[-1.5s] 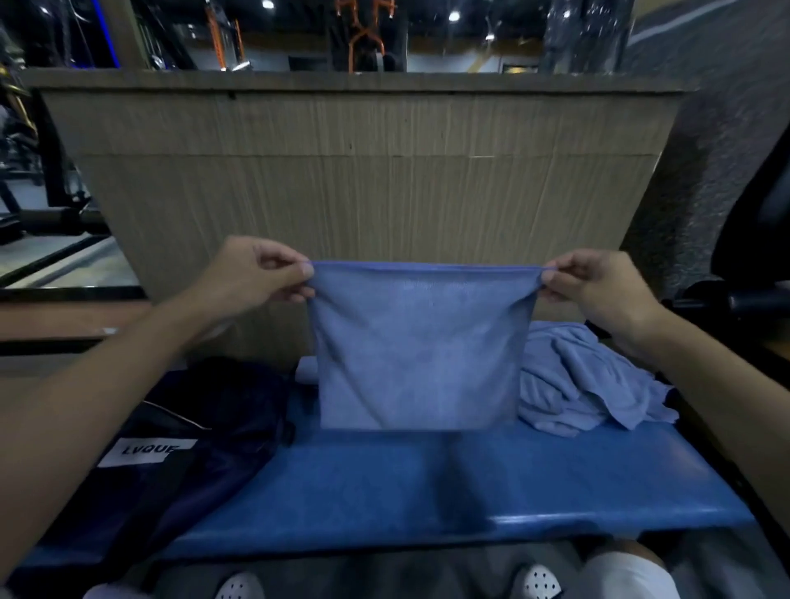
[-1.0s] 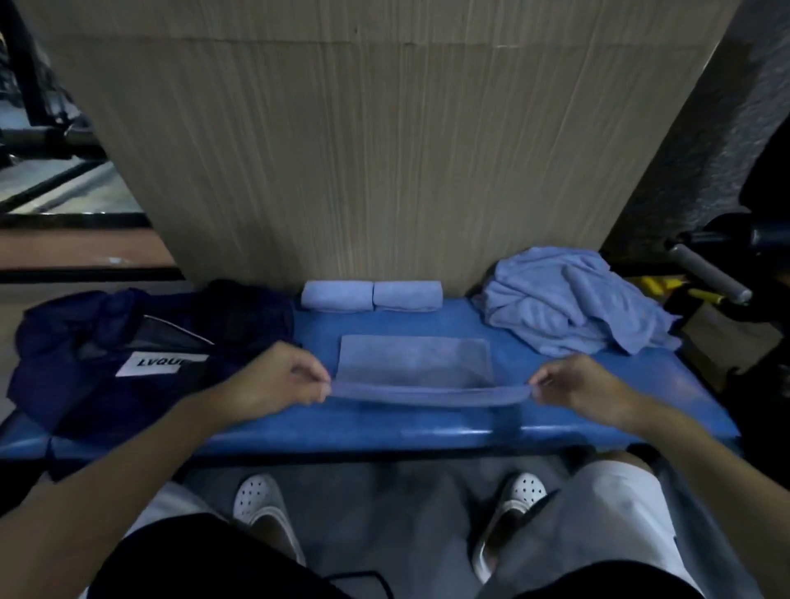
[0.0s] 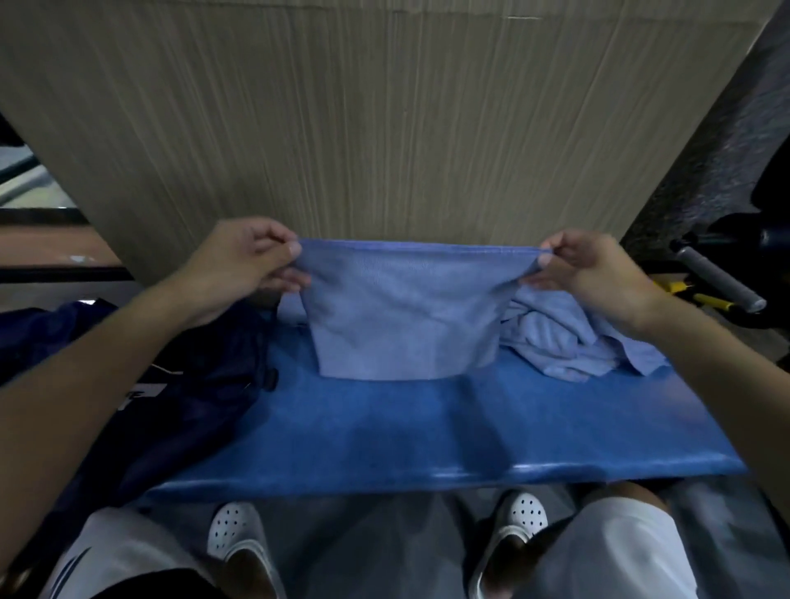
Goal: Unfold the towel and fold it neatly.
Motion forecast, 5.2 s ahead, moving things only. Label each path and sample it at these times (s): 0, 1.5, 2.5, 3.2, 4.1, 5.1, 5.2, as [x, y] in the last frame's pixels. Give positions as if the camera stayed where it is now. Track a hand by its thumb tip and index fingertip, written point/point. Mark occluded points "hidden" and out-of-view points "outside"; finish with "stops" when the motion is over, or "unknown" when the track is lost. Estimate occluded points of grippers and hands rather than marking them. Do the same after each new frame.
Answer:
blue microfiber towel: [411, 311] [412, 404] [414, 407] [417, 404] [414, 402] [408, 410] [406, 411]
left hand: [299, 248]/[300, 251] [330, 361]/[326, 371] [385, 425]/[390, 393] [378, 410]/[374, 378] [401, 415]/[400, 381] [368, 412]/[370, 379] [365, 413]/[368, 381]
right hand: [540, 254]/[540, 258] [486, 361]/[486, 369] [493, 360]/[487, 360] [482, 381]/[485, 352] [434, 400]/[432, 375] [474, 374]/[477, 370] [471, 376]/[473, 372]

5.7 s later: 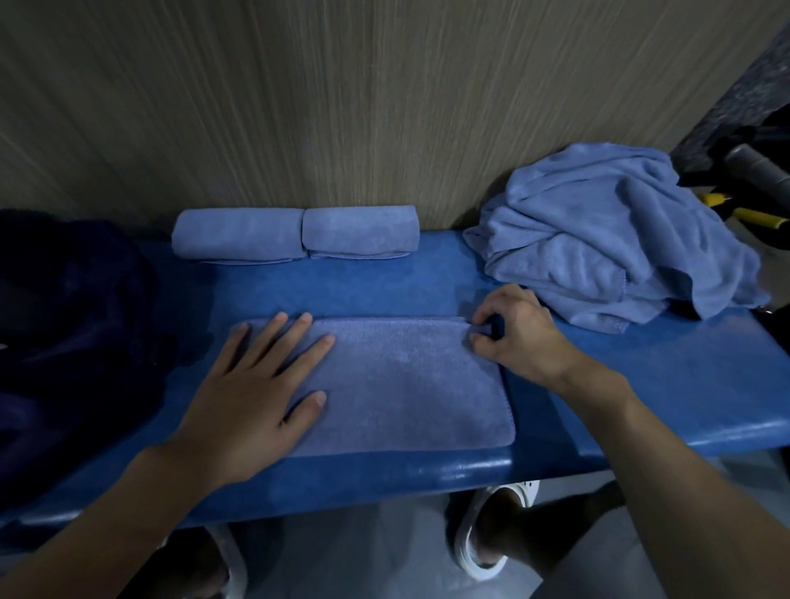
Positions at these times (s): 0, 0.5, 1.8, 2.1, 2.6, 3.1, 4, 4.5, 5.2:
blue microfiber towel: [377, 385] [378, 382] [357, 381] [355, 381] [346, 407] [344, 414] [348, 407] [346, 412] [340, 424]
left hand: [315, 394]/[320, 341] [317, 393]/[320, 341] [298, 383]/[286, 324] [302, 389]/[293, 355] [314, 405]/[304, 374] [310, 416]/[320, 353] [290, 319]/[278, 315] [290, 312]/[296, 296] [293, 336]/[301, 319]
right hand: [467, 339]/[473, 330] [475, 316]/[475, 312] [436, 363]/[428, 313] [406, 360]/[398, 314] [371, 400]/[360, 360] [372, 391]/[355, 355] [369, 320]/[390, 311] [383, 322]/[379, 310] [392, 335]/[383, 330]

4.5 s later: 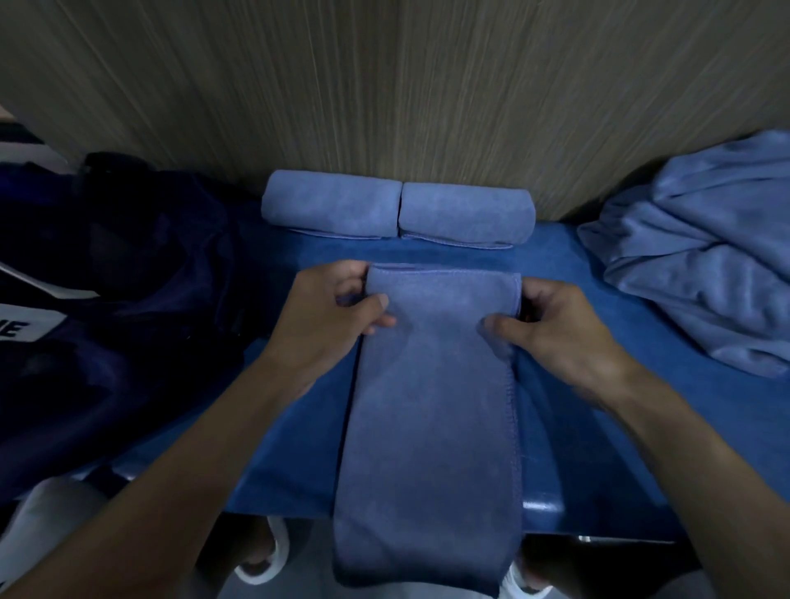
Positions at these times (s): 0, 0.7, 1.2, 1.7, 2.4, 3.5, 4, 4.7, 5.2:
blue microfiber towel: [432, 420] [431, 436] [431, 446] [431, 446] [432, 441] [449, 441] [447, 439] [443, 384] [448, 404]
left hand: [382, 298]/[390, 281] [387, 327]/[400, 310] [370, 368]/[381, 363] [399, 376]/[380, 372] [394, 374]/[392, 321] [403, 388]/[379, 370] [405, 410]/[391, 360] [371, 383]/[375, 368] [410, 420]/[430, 373]
right hand: [483, 323]/[480, 309] [497, 342]/[487, 334] [501, 381]/[503, 371] [490, 374]/[505, 376] [477, 380]/[502, 350] [508, 390]/[525, 389] [493, 402]/[492, 343] [480, 410]/[502, 368] [495, 426]/[503, 376]

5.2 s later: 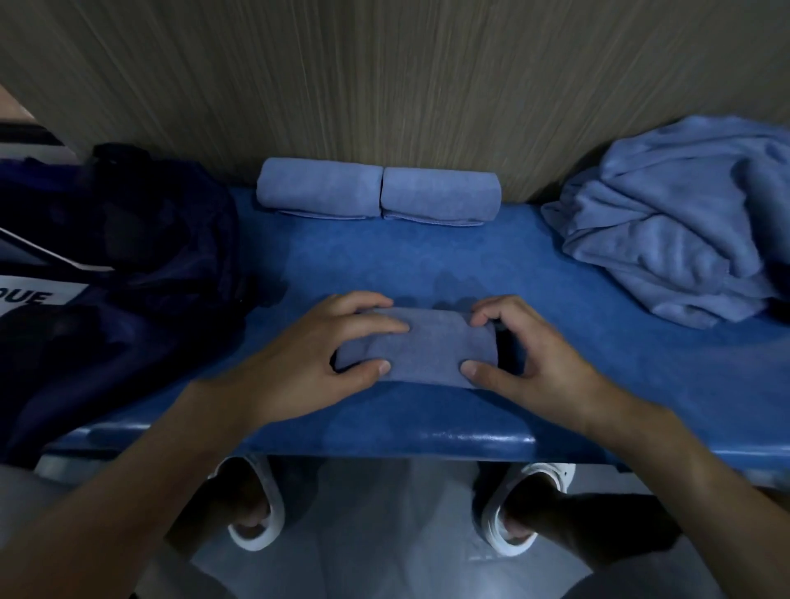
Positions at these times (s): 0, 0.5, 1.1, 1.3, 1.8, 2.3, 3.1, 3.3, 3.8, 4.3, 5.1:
blue microfiber towel: [422, 346] [387, 304] [318, 229] [320, 229] [293, 227] stops
blue microfiber towel: [697, 200] [697, 200] [697, 200] [697, 200] [697, 200] [712, 209] [741, 184] [699, 187] [433, 353] [437, 349] [431, 295]
left hand: [391, 363]/[408, 325] [345, 308]/[355, 279] [326, 264]/[317, 222] [321, 265]/[310, 237] [514, 175]/[495, 171] [681, 165]/[665, 136] outside/[758, 79] outside [362, 339]/[322, 373] [383, 326]/[344, 345] [353, 182]/[316, 231]
right hand: [463, 365]/[470, 327] [413, 319]/[435, 278] [348, 240]/[379, 224] [348, 237]/[377, 227] [572, 209]/[576, 200] [788, 247]/[779, 260] outside outside [577, 352]/[563, 324] [538, 400]/[558, 324] [644, 261]/[626, 273]

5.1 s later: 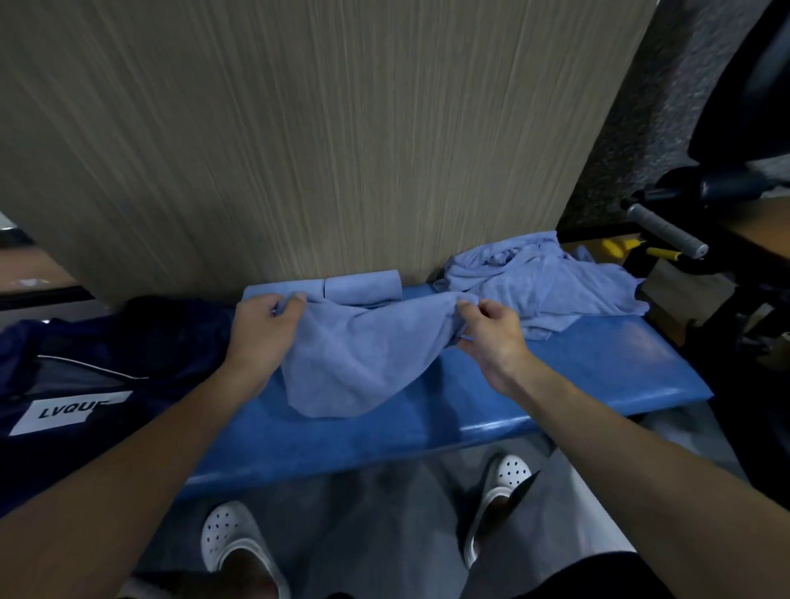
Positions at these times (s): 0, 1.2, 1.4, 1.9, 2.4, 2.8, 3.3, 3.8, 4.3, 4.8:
blue microfiber towel: [364, 352] [388, 314] [383, 309] [385, 310] [394, 306] [389, 304] [405, 307] [396, 264] [402, 388] [407, 412]
left hand: [299, 296]/[282, 322] [240, 241]/[232, 232] [248, 245]/[262, 222] [244, 241]/[235, 228] [247, 229]/[243, 191] [238, 228]/[242, 221] [243, 186]/[238, 207] [225, 214]/[243, 238] [295, 414]/[288, 440] [331, 399]/[339, 385]
right hand: [459, 306]/[452, 314] [495, 239]/[494, 234] [492, 225]/[500, 228] [496, 237]/[495, 208] [520, 192]/[523, 195] [516, 224]/[516, 216] [535, 182]/[547, 192] [530, 225]/[539, 235] [507, 397]/[516, 405] [465, 392]/[462, 382]

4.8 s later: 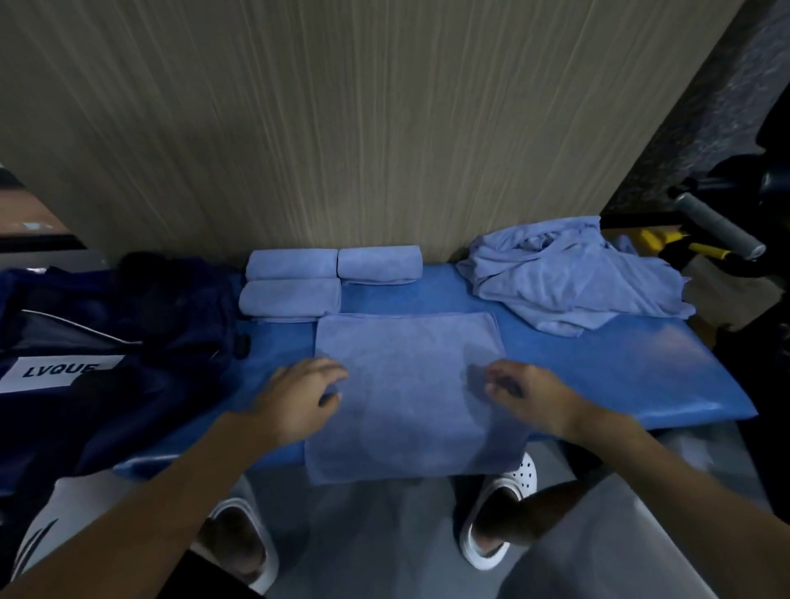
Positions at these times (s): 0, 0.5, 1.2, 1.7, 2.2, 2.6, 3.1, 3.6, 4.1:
blue microfiber towel: [413, 395] [413, 402] [417, 402] [418, 401] [417, 396] [410, 379] [406, 329] [424, 348] [420, 329]
left hand: [339, 384]/[348, 368] [339, 366]/[336, 341] [346, 363]/[343, 348] [340, 355]/[334, 353] [322, 335]/[317, 347] [283, 289]/[277, 288] [215, 211]/[205, 184] [209, 192]/[215, 160] [186, 188]/[190, 195]
right hand: [486, 389]/[483, 378] [486, 354]/[495, 341] [491, 351]/[499, 353] [494, 354]/[498, 354] [515, 334]/[515, 341] [558, 291]/[567, 297] [636, 231]/[636, 236] [651, 209]/[653, 205] [656, 208]/[664, 220]

